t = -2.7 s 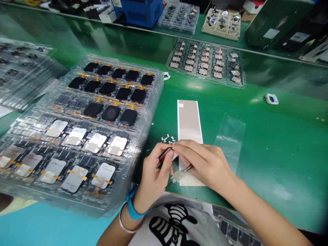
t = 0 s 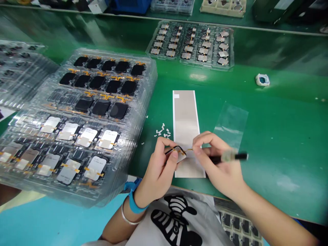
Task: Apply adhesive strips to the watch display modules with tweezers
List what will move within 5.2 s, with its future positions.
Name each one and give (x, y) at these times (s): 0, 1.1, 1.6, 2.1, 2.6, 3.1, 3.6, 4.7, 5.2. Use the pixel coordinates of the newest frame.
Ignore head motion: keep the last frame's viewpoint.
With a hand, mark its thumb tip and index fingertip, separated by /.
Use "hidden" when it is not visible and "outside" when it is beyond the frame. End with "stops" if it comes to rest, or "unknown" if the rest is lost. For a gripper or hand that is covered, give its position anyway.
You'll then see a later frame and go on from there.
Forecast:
black tweezers with taped grip: (221, 159) (214, 148) (212, 143) (212, 143) (242, 161) (249, 159) (256, 177) (278, 170) (289, 164)
watch display module with orange flex cable: (176, 153) (178, 159) (180, 157) (180, 155) (188, 171) (188, 174) (193, 165) (209, 167) (226, 164)
clear film with black adhesive strips: (229, 137) (229, 137) (229, 137) (229, 137) (229, 137) (229, 137) (229, 137) (229, 137) (230, 144)
left hand: (176, 151)/(177, 151) (181, 159)/(182, 157) (186, 158)/(182, 155) (184, 154)/(181, 152) (190, 176)/(193, 172) (189, 177)/(193, 175) (190, 158)/(193, 157) (211, 166)/(213, 160) (226, 174)/(232, 172)
right hand: (193, 149)/(193, 153) (186, 160)/(188, 164) (184, 162)/(189, 162) (186, 154)/(189, 157) (214, 159)/(213, 161) (228, 155)/(232, 158) (227, 165)/(235, 170) (249, 160)/(254, 162) (254, 155)/(256, 158)

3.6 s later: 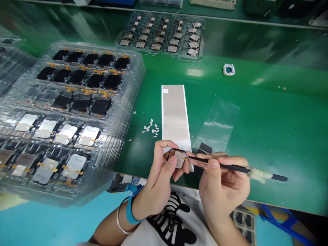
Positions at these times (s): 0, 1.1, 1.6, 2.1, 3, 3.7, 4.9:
black tweezers with taped grip: (236, 168) (261, 160) (273, 155) (274, 154) (279, 185) (275, 182) hidden
watch display module with orange flex cable: (177, 159) (193, 161) (209, 158) (208, 159) (193, 151) (194, 149) outside
clear film with black adhesive strips: (215, 133) (215, 133) (222, 136) (221, 136) (216, 137) stops
left hand: (174, 152)/(177, 151) (196, 160)/(198, 154) (212, 167)/(219, 165) (212, 166)/(217, 162) (199, 156)/(207, 129) (195, 152)/(206, 129) outside
right hand: (209, 158)/(217, 162) (234, 152)/(240, 154) (240, 147)/(242, 150) (244, 147)/(248, 149) (223, 163)/(244, 168) (222, 161)/(245, 165) unknown

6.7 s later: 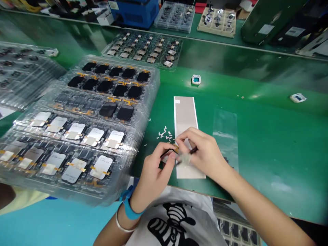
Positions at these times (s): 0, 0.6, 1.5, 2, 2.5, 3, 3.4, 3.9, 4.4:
black tweezers with taped grip: (188, 155) (194, 136) (206, 147) (209, 150) (208, 192) (211, 150) (211, 150) (211, 149) (210, 146)
watch display module with orange flex cable: (169, 154) (164, 155) (173, 159) (177, 159) (179, 160) (176, 163) (176, 164) (177, 166) (179, 164)
left hand: (173, 152)/(176, 151) (168, 153)/(167, 152) (174, 156)/(176, 156) (178, 154)/(178, 157) (180, 156)/(180, 158) (181, 164)/(178, 161) (182, 165)/(179, 161) (180, 165)/(181, 161) (184, 164)/(183, 162)
right hand: (179, 141)/(177, 145) (169, 154)/(174, 155) (180, 155)/(179, 159) (190, 156)/(188, 152) (192, 168)/(189, 169) (184, 161)/(185, 166) (183, 163)/(184, 167) (183, 165)/(186, 168) (185, 165)/(187, 167)

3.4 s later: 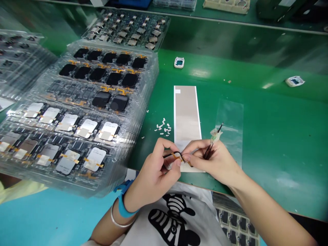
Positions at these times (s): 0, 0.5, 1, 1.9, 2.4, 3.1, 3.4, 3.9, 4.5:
black tweezers with taped grip: (212, 143) (212, 143) (211, 139) (201, 133) (196, 115) (233, 132) (230, 156) (246, 162) (250, 183)
watch display module with orange flex cable: (173, 158) (174, 159) (177, 157) (168, 164) (166, 164) (173, 167) (176, 168) (182, 171) (188, 160)
left hand: (179, 159)/(177, 155) (178, 159)/(179, 155) (182, 158)/(181, 155) (170, 164)/(167, 161) (169, 164)/(170, 165) (181, 182)/(185, 184) (179, 182)/(184, 186) (185, 172)/(190, 171) (185, 156)/(190, 153)
right hand: (180, 157)/(182, 161) (180, 159)/(184, 162) (182, 160)/(185, 161) (180, 148)/(175, 151) (184, 121)/(188, 132) (213, 131)/(198, 143) (206, 152)/(209, 154) (230, 158)/(236, 159) (223, 168)/(238, 174)

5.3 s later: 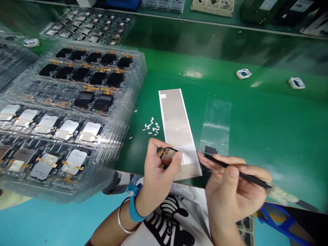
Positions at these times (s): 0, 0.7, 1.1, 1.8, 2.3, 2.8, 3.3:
black tweezers with taped grip: (254, 180) (271, 161) (270, 159) (318, 183) (312, 198) (298, 191) (295, 193)
watch display module with orange flex cable: (170, 155) (214, 162) (213, 162) (210, 161) (203, 153) (205, 151) (204, 151)
left hand: (180, 149)/(169, 152) (217, 167)/(218, 163) (216, 166)/(219, 161) (216, 161)/(224, 158) (205, 154)/(218, 135) (208, 155)/(217, 131) (206, 155)/(216, 132)
right hand: (230, 163)/(242, 168) (240, 152)/(247, 155) (240, 151)/(243, 154) (270, 166)/(291, 170) (249, 170)/(283, 179) (240, 165)/(267, 173) (239, 167)/(267, 174)

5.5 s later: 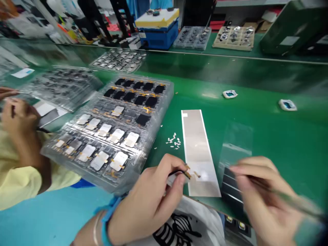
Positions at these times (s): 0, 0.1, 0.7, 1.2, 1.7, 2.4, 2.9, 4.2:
black tweezers with taped grip: hidden (229, 206) (186, 172) (185, 140) (206, 148) (211, 156) (235, 177) (252, 196)
watch display module with orange flex cable: (178, 174) (183, 167) (175, 155) (172, 159) (177, 158) (179, 161) (192, 204) (194, 175)
left hand: (179, 173)/(184, 167) (188, 170)/(191, 169) (179, 155)/(182, 155) (177, 157)/(177, 158) (179, 158)/(179, 158) (182, 159)/(181, 161) (188, 202)/(195, 204) (191, 170)/(196, 170)

